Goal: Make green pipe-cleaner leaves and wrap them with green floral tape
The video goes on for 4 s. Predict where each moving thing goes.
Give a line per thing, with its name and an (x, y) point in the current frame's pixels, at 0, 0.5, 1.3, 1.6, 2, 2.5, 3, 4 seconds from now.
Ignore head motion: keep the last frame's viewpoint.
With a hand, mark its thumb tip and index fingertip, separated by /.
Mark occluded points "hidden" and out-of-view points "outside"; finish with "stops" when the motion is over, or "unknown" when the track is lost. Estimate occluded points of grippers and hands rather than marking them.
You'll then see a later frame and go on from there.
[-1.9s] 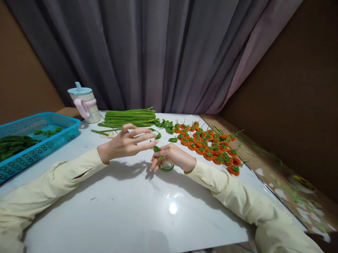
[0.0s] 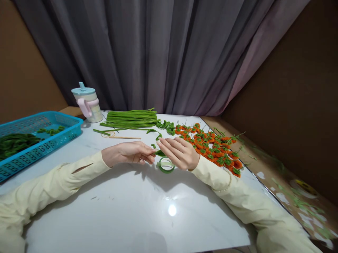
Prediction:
green pipe-cleaner leaf: (160, 153) (159, 147) (159, 158) (160, 151) (160, 150) (155, 157) (141, 150) (136, 138)
bunch of green pipe-cleaner leaves: (167, 126) (167, 126) (167, 126) (167, 126) (167, 126) (167, 126) (167, 126) (147, 124)
left hand: (158, 151)/(153, 157) (151, 131)/(153, 137) (149, 155)/(147, 158) (146, 148)/(155, 149) (153, 147)/(160, 139) (151, 155)/(156, 150) (134, 151)/(137, 145) (128, 145)/(132, 139)
right hand: (166, 154)/(156, 146) (160, 150)/(157, 139) (161, 161)/(161, 158) (161, 156)/(162, 153) (160, 154)/(162, 154) (161, 159)/(158, 161) (170, 138)/(162, 135) (149, 127)/(145, 121)

